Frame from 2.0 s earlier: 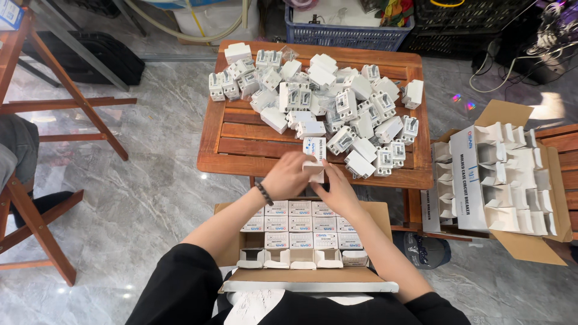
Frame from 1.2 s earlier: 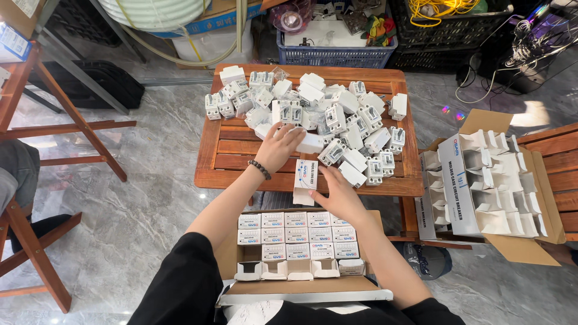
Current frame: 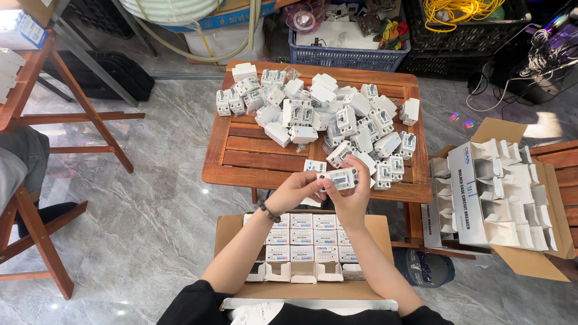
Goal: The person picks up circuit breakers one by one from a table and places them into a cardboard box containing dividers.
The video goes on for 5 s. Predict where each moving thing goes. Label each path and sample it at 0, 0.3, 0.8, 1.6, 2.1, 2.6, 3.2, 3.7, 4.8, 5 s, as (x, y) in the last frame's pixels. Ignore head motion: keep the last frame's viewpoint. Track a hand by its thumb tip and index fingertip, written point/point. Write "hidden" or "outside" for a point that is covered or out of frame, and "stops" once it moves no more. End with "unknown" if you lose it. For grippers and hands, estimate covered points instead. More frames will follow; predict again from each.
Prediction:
white circuit breaker: (337, 180) (341, 184) (334, 165) (331, 183) (330, 184) (330, 184) (324, 186) (334, 197) (326, 178) (326, 179)
left hand: (323, 179)/(329, 185) (329, 184)/(336, 187) (331, 182)/(336, 180) (338, 206)/(338, 171) (338, 206)/(336, 177) (337, 200)/(324, 159) (323, 177)/(324, 167) (320, 202)/(328, 177) (319, 189)/(314, 162) (320, 191)/(316, 162)
right hand: (324, 181)/(347, 160) (339, 177)/(346, 172) (354, 180)/(362, 148) (345, 176)/(335, 158) (343, 177)/(338, 159) (342, 177)/(335, 161) (334, 180)/(331, 162) (355, 178)/(328, 168) (325, 190)/(341, 163) (323, 191)/(340, 166)

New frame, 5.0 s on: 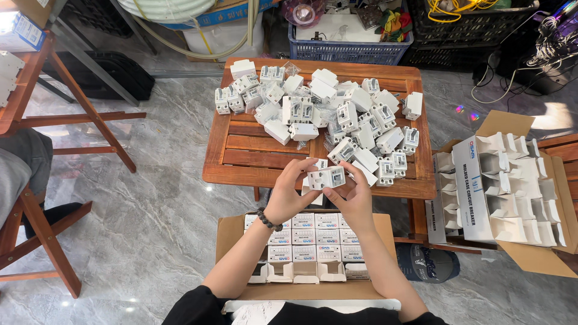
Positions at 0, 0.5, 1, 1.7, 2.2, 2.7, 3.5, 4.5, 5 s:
white circuit breaker: (326, 178) (324, 180) (323, 181) (329, 181) (329, 183) (329, 184) (316, 185) (321, 184) (324, 184)
left hand: (320, 191)/(316, 160) (321, 190)/(316, 159) (327, 194)/(321, 159) (327, 194)/(320, 174) (327, 193)/(320, 173) (327, 194)/(318, 168) (325, 196)/(314, 175) (326, 195)/(315, 165) (325, 198)/(313, 166)
right hand: (324, 190)/(341, 164) (324, 187)/(334, 166) (333, 184)/(336, 165) (360, 180)/(336, 162) (356, 185)/(349, 168) (354, 181)/(342, 172) (356, 184)/(352, 173) (342, 184)/(344, 186) (347, 182)/(340, 180)

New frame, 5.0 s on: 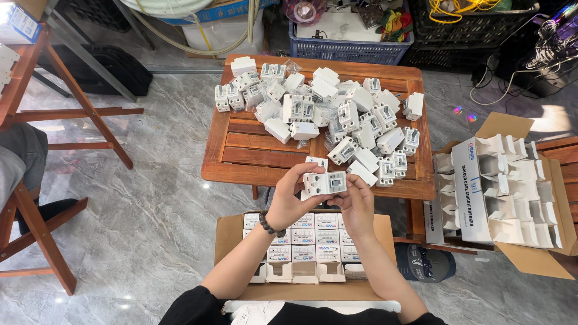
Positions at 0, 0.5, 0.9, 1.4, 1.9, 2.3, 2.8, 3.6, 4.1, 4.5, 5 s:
left hand: (327, 197)/(316, 164) (326, 197)/(319, 171) (325, 193)/(319, 171) (321, 188)/(312, 160) (320, 186)/(311, 163) (322, 188)/(313, 163) (328, 190)/(321, 164) (328, 194)/(319, 171) stops
right hand: (348, 181)/(342, 179) (344, 185)/(335, 180) (358, 185)/(357, 175) (351, 192)/(354, 170) (352, 184)/(350, 173) (354, 180)/(341, 180) (343, 177)/(327, 188) (351, 192)/(342, 173) (338, 194)/(338, 178) (345, 190)/(339, 177) (343, 196)/(344, 170)

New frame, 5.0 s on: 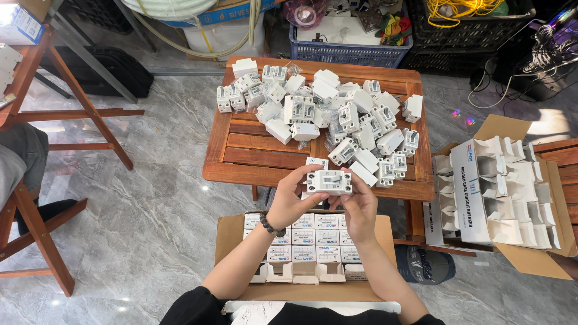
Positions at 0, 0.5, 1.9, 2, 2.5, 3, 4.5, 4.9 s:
small white printed carton: (317, 165) (317, 165) (317, 165) (317, 165) (314, 179) (314, 190) (312, 184) (315, 184)
white circuit breaker: (329, 182) (333, 191) (329, 185) (329, 182) (300, 165) (316, 177) (306, 172) (310, 178)
left hand: (326, 195)/(320, 166) (332, 201)/(329, 176) (321, 191)/(319, 166) (327, 200)/(323, 169) (309, 176)/(296, 154) (318, 188)/(314, 166) (299, 181)/(306, 161) (303, 183)/(313, 169)
right hand: (343, 196)/(344, 170) (355, 190)/(343, 177) (340, 186)/(333, 174) (342, 183)/(334, 177) (323, 180)/(327, 177) (321, 187)/(326, 177) (311, 192)/(317, 177) (312, 191)/(327, 180)

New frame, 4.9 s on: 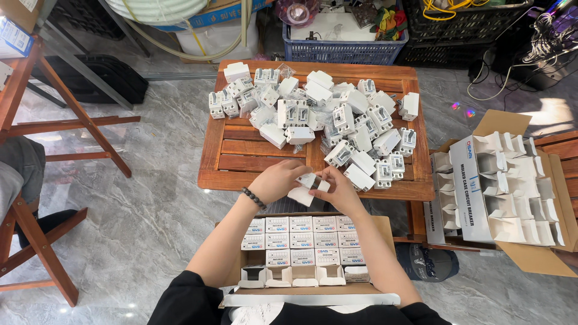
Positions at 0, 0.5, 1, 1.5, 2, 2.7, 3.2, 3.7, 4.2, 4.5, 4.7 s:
small clear bag of screws: hidden hidden hidden (265, 127) (313, 162) (314, 172) (316, 181) (315, 181) (328, 176) stops
left hand: (299, 185)/(308, 171) (304, 189)/(308, 173) (280, 152)/(285, 143) (269, 131)/(268, 121) (308, 172)/(307, 161) (310, 175)/(315, 173) (311, 176)/(313, 172) (310, 175)/(312, 170) (324, 193)/(325, 178) (319, 194)/(325, 183) (316, 192)/(321, 183)
right hand: (309, 193)/(323, 181) (310, 189)/(313, 184) (312, 186)/(310, 182) (314, 181)/(312, 176) (321, 179)/(319, 174) (341, 182)/(328, 162) (333, 182)/(316, 180) (323, 184)/(319, 187) (329, 181)/(328, 181) (332, 179)/(329, 177) (330, 179)/(327, 176)

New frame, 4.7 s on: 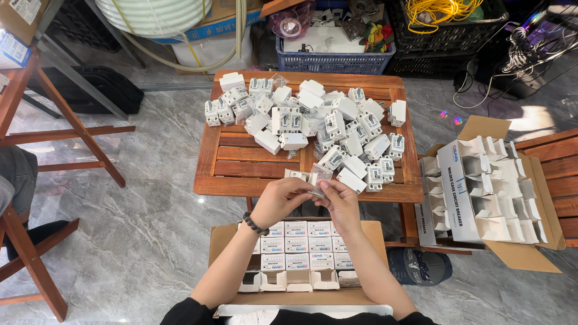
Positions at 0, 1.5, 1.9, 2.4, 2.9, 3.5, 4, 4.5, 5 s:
small white printed carton: (298, 177) (298, 177) (298, 177) (298, 177) (298, 177) (298, 177) (305, 181) stops
small clear bag of screws: (319, 181) (312, 187) (309, 185) (308, 186) (307, 190) (305, 191) (301, 184) hidden hidden
left hand: (309, 196)/(314, 188) (305, 191)/(312, 186) (304, 187)/(308, 182) (300, 185)/(293, 182) (305, 197)/(310, 184) (301, 187)/(302, 184) (297, 176)/(293, 171) (304, 178)/(306, 176) (302, 173)/(300, 165)
right hand: (323, 184)/(320, 181) (317, 187)/(314, 183) (317, 187)/(315, 180) (315, 189)/(314, 182) (317, 189)/(315, 183) (304, 199)/(308, 188) (309, 188)/(310, 180) (306, 195)/(315, 184) (307, 198)/(316, 181)

